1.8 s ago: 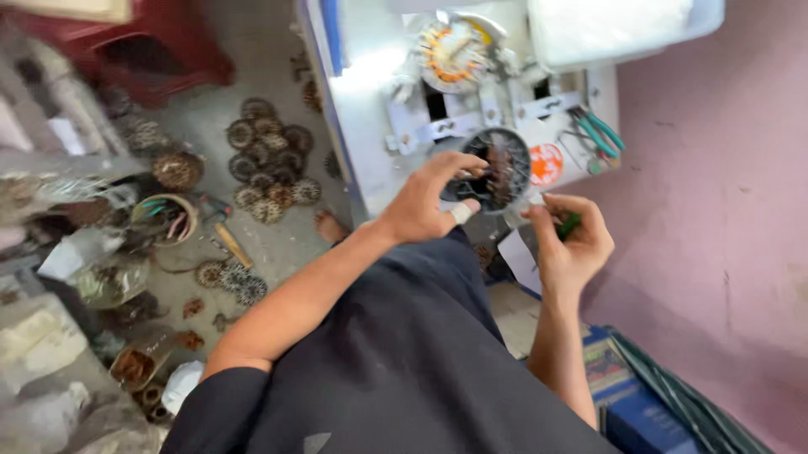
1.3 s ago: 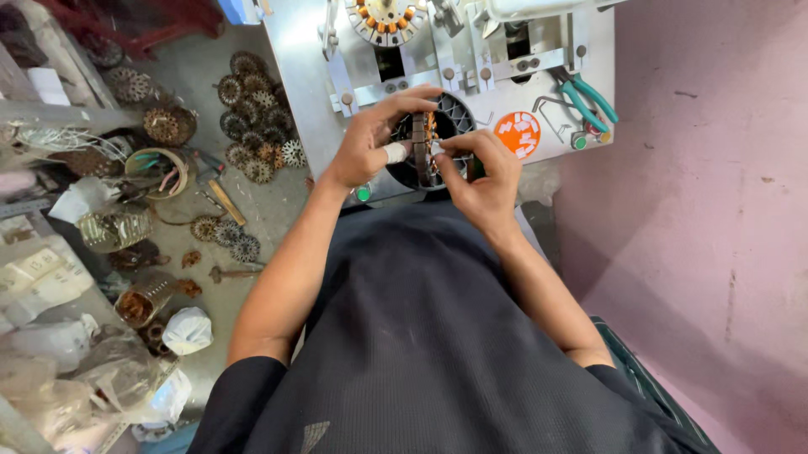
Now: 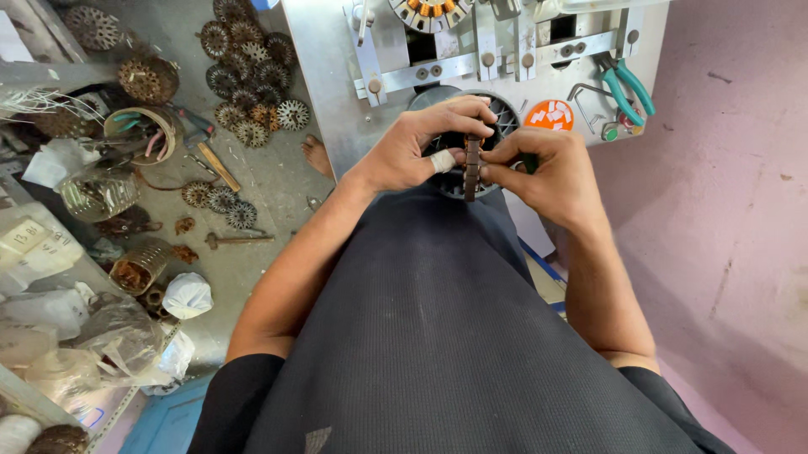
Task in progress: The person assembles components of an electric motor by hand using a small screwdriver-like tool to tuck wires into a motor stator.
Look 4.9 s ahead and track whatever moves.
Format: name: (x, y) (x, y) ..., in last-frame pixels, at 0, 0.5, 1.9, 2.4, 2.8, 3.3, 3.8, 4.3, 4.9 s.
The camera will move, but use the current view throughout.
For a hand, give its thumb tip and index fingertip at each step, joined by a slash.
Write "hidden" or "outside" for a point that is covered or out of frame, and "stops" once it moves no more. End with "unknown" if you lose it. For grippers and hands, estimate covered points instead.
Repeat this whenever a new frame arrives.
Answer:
copper-wound stator with shaft and dark rim: (472, 164) (468, 172) (470, 168) (482, 168) (517, 175) (513, 169) (506, 168) (505, 156) (504, 157)
small green-handled screwdriver: (528, 161) (530, 146) (509, 164) (572, 167) (573, 201) (537, 206) (560, 189) (546, 164) (568, 138)
left hand: (459, 159)/(486, 133) (456, 171)/(486, 137) (454, 168)/(488, 125) (488, 214)/(505, 106) (521, 205)/(540, 114) (479, 168)/(530, 129) (486, 165)/(516, 139) (481, 158)/(517, 130) (482, 153)/(515, 129)
right hand: (487, 172)/(492, 158) (486, 167)/(495, 153) (480, 174)/(494, 150) (585, 162)/(607, 150) (543, 189)/(616, 198) (523, 192)/(562, 215) (540, 177)/(587, 188) (525, 161)/(564, 156) (538, 138)/(584, 118)

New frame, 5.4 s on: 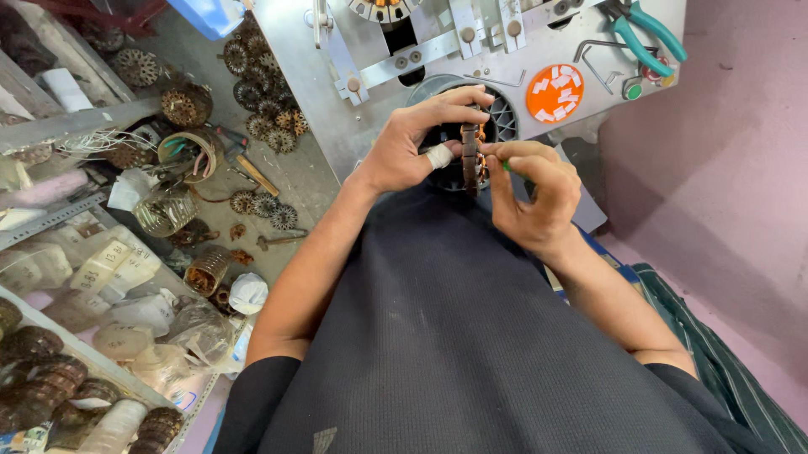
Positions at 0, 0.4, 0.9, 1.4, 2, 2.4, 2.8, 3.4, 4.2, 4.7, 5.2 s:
copper-wound stator with shaft and dark rim: (472, 156) (474, 154) (480, 160) (457, 141) (457, 141) (463, 165) (462, 166) (459, 167) (455, 166) (453, 168) (475, 164)
small green-handled screwdriver: (508, 165) (595, 88) (559, 90) (558, 175) (527, 184) (517, 185) (502, 185) (525, 154) (532, 142) (515, 141) (575, 138)
small white insulation paper piece: hidden hidden hidden (506, 156) (484, 157) (481, 154) (477, 154) hidden hidden hidden hidden
left hand: (456, 151)/(483, 118) (449, 147)/(484, 115) (456, 151)/(489, 117) (498, 166)/(495, 151) (462, 163)/(464, 146) (445, 164)/(484, 121) (455, 157)/(482, 126) (452, 155)/(474, 131) (449, 162)/(481, 121) (458, 165)/(470, 129) (483, 210)/(493, 96)
right hand: (489, 157)/(517, 158) (594, 78)/(584, 71) (548, 94)/(553, 82) (517, 152)/(522, 145) (494, 159)/(501, 149) (487, 158)/(492, 147) (481, 162)/(485, 158) (483, 165)/(486, 152) (485, 155)/(494, 141) (474, 158)/(482, 143) (578, 131)/(603, 109)

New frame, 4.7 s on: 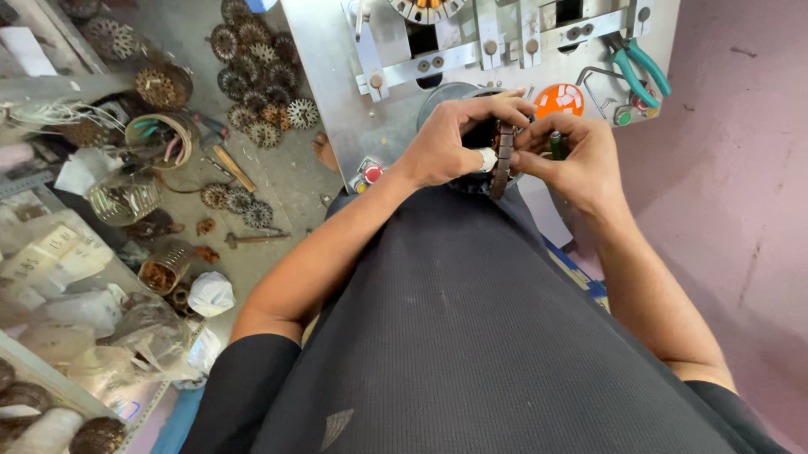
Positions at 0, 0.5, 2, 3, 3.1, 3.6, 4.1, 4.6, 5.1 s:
copper-wound stator with shaft and dark rim: (502, 160) (527, 159) (537, 155) (536, 149) (539, 146) (543, 138) (562, 130) stops
small green-handled screwdriver: (555, 146) (606, 152) (569, 161) (582, 157) (635, 150) (587, 114) (608, 114) (613, 194) (569, 203)
small white insulation paper piece: hidden hidden hidden hidden hidden hidden hidden (577, 164) (542, 186)
left hand: (501, 161)/(521, 127) (519, 207)/(553, 98) (509, 156)/(548, 126) (517, 143)/(548, 120) (515, 142)/(552, 113) (505, 137)/(552, 103) (544, 133)/(566, 105) (567, 168)/(573, 155) (524, 184)/(541, 180)
right hand: (512, 158)/(523, 145) (611, 145)/(634, 129) (555, 160)/(589, 169) (562, 150)/(605, 164) (611, 145)/(657, 158) (575, 115)/(580, 102) (600, 98)/(602, 98) (586, 161)/(599, 156) (547, 182)/(557, 179)

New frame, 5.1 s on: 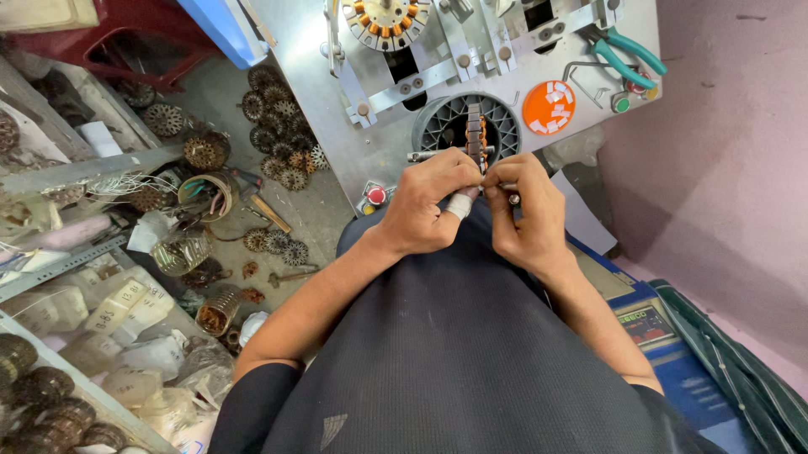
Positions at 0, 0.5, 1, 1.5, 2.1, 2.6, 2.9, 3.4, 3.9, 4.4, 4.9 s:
copper-wound stator with shaft and dark rim: (476, 139) (479, 151) (474, 167) (473, 168) (473, 172) (473, 176) (473, 179) (475, 183) (475, 167) (486, 163) (487, 166)
small green-handled screwdriver: (514, 199) (540, 187) (524, 192) (513, 190) (523, 174) (532, 160) (523, 147) (531, 159) (518, 162) (573, 168) (534, 198)
small white insulation paper piece: (482, 188) (502, 159) (487, 163) (481, 166) hidden hidden hidden hidden hidden hidden hidden
left hand: (465, 189)/(475, 183) (464, 164)/(465, 136) (466, 172)/(483, 140) (460, 167)/(482, 142) (459, 169)/(479, 144) (462, 175)/(482, 143) (464, 180)/(481, 146) (459, 182)/(485, 146) (461, 179)/(484, 127) (500, 203)/(498, 142) (470, 172)/(504, 126)
right hand: (491, 183)/(495, 179) (509, 165)/(516, 160) (493, 170)/(497, 159) (487, 173)/(489, 165) (483, 176)/(485, 170) (491, 176)/(491, 164) (491, 180)/(494, 165) (489, 185)/(495, 169) (487, 172)/(493, 155) (563, 169)/(600, 154) (514, 187)/(557, 192)

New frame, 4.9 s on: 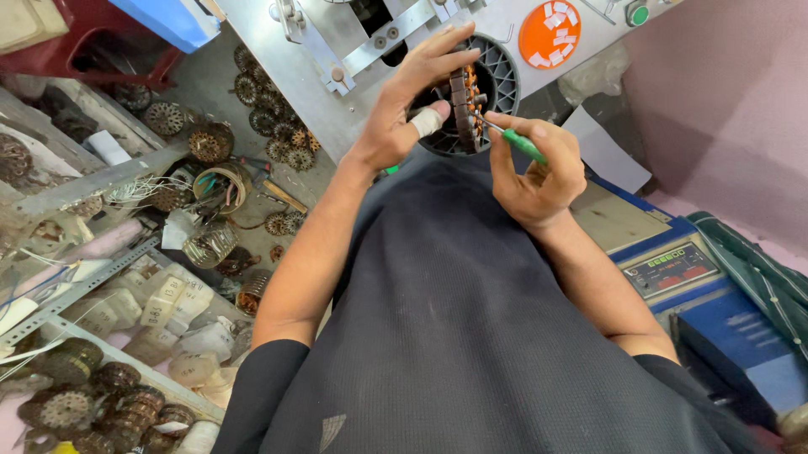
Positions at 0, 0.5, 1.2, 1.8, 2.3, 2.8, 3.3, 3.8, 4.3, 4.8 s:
copper-wound stator with shaft and dark rim: (466, 108) (459, 112) (453, 105) (447, 97) (420, 102) stops
small green-handled screwdriver: (515, 139) (495, 112) (511, 58) (600, 25) (543, 38) (549, 35) (548, 35) (568, 36) (518, 118) (500, 140)
small white insulation paper piece: hidden hidden hidden hidden hidden hidden hidden (548, 18) (461, 111) (451, 119)
left hand: (444, 119)/(473, 56) (445, 120)/(468, 76) (449, 106)/(466, 73) (438, 103)/(459, 54) (392, 93)/(395, 63) (371, 60)/(355, 44) (369, 6)/outside outside (453, 120)/(444, 91) (431, 141)/(441, 123)
right hand: (495, 128)/(537, 127) (486, 110)/(508, 113) (494, 81)/(521, 48) (583, 10)/(570, 4) (533, 48)/(532, 36) (544, 40)/(543, 27) (541, 38)/(540, 24) (550, 27)/(548, 12) (478, 106)/(484, 94) (465, 121)/(466, 114)

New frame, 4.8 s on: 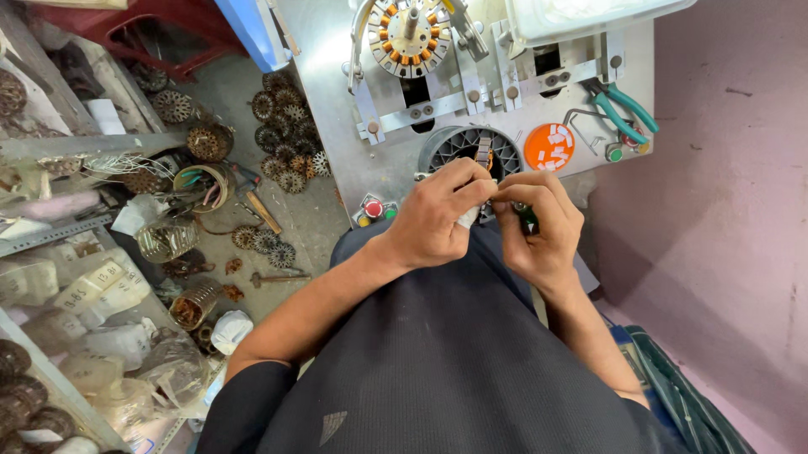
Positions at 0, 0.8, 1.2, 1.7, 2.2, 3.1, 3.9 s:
copper-wound stator with shaft and dark rim: (485, 156) (485, 156) (485, 181) (479, 192) (476, 196) (462, 204) (480, 197)
small green-handled screwdriver: (526, 218) (522, 223) (529, 223) (517, 227) (521, 205) (530, 194) (567, 197)
left hand: (472, 204)/(489, 193) (476, 203)/(478, 197) (462, 189)/(491, 142) (459, 195)/(486, 169) (463, 191)/(486, 171) (458, 205)/(490, 169) (487, 238)/(498, 169)
right hand: (501, 197)/(507, 192) (491, 209)/(502, 199) (500, 199)/(507, 195) (488, 201)/(498, 198) (489, 200)/(497, 193) (486, 204)/(498, 190) (577, 194)/(594, 185)

